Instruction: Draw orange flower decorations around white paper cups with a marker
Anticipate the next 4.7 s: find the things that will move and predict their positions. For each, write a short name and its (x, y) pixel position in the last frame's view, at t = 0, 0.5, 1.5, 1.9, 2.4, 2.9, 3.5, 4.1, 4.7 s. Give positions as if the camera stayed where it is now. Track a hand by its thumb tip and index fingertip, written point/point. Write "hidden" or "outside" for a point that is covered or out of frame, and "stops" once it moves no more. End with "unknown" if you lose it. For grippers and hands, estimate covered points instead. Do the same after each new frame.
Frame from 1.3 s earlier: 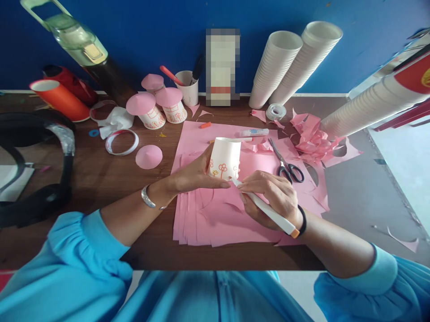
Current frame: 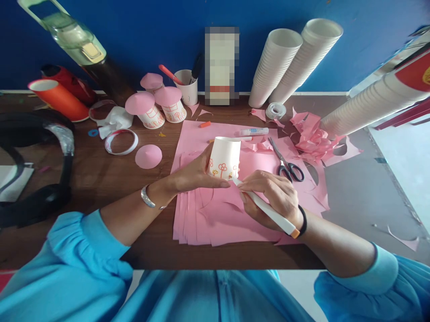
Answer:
white marker with orange end: (265, 207) (266, 206) (266, 208) (265, 207) (265, 209) (268, 209) (274, 189) (270, 203) (266, 206)
right hand: (243, 189)/(240, 192) (246, 186)/(242, 191) (244, 189)/(239, 192) (242, 188)/(239, 191) (242, 189)/(238, 193) (245, 189)/(241, 193) (250, 177)/(251, 169) (247, 187)/(244, 186) (245, 189)/(238, 190)

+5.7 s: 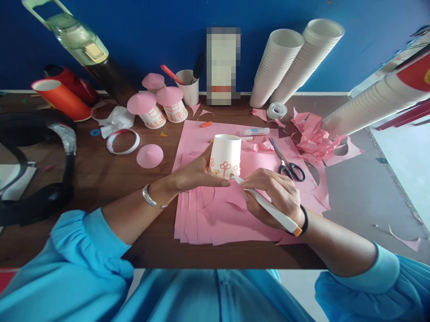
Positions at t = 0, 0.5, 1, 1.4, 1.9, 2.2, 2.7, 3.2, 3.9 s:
white marker with orange end: (267, 206) (269, 203) (268, 206) (269, 207) (267, 207) (265, 207) (266, 207) (275, 198) (271, 201)
left hand: (233, 188)/(238, 149) (233, 186)/(238, 148) (232, 187)/(236, 158) (233, 187)/(239, 153) (234, 188)/(239, 154) (235, 189)/(240, 152) (232, 188)/(238, 154) (231, 186)/(238, 143) (233, 185)/(237, 140)
right hand: (245, 187)/(241, 190) (246, 185)/(243, 188) (246, 187)/(242, 190) (246, 188)/(242, 191) (244, 187)/(240, 191) (243, 189)/(240, 191) (244, 188)/(239, 192) (251, 182)/(250, 178) (248, 189)/(245, 181)

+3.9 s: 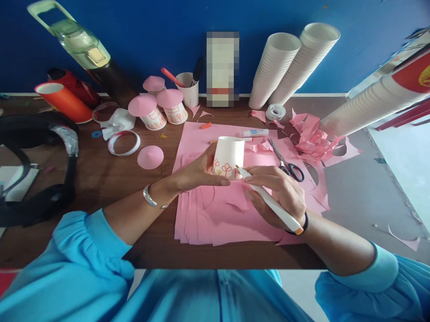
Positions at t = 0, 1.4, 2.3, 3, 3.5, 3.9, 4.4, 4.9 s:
white marker with orange end: (269, 200) (267, 208) (265, 212) stops
right hand: (247, 190)/(244, 182) (245, 190)/(241, 192) stops

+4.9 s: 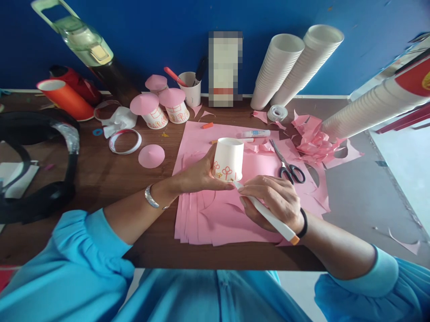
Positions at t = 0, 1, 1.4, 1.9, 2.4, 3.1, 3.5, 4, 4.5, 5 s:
white marker with orange end: (265, 213) (264, 212) (266, 210) (264, 212) (266, 211) (265, 213) (263, 212) (263, 212) (275, 208) (266, 209)
left hand: (238, 190)/(242, 147) (238, 190)/(240, 138) (238, 191)/(240, 138) (237, 190)/(238, 139) (238, 188)/(239, 139) (239, 190)/(242, 141) (238, 192)/(240, 139) (238, 191)/(240, 140) (235, 187)/(240, 141) (236, 185)/(236, 140)
right hand: (244, 193)/(241, 196) (242, 192)/(239, 194) (244, 190)/(241, 191) (242, 191)/(238, 195) (245, 189)/(240, 193) (243, 191)/(239, 195) (242, 191)/(238, 194) (242, 192)/(239, 196) (252, 190)/(247, 191) (245, 192)/(239, 191)

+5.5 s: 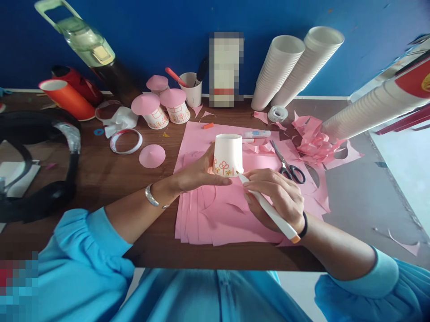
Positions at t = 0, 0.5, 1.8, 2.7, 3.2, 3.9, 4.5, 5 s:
left hand: (235, 184)/(237, 139) (236, 185)/(235, 139) (235, 191)/(240, 149) (237, 194)/(244, 151) (236, 193)/(242, 151) (236, 194)/(244, 154) (237, 194)/(244, 148) (237, 192)/(243, 150)

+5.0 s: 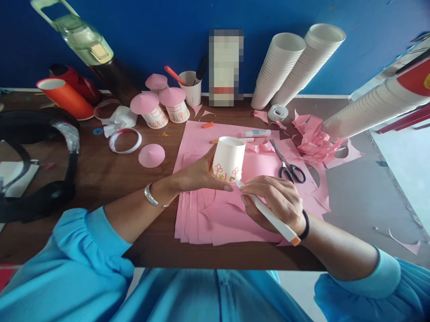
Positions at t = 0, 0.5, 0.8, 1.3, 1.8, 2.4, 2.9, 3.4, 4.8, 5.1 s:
left hand: (237, 192)/(243, 149) (238, 192)/(243, 150) (237, 191)/(241, 151) (237, 192)/(242, 141) (236, 194)/(242, 151) (237, 193)/(242, 146) (233, 189)/(238, 141) (234, 190)/(238, 148) stops

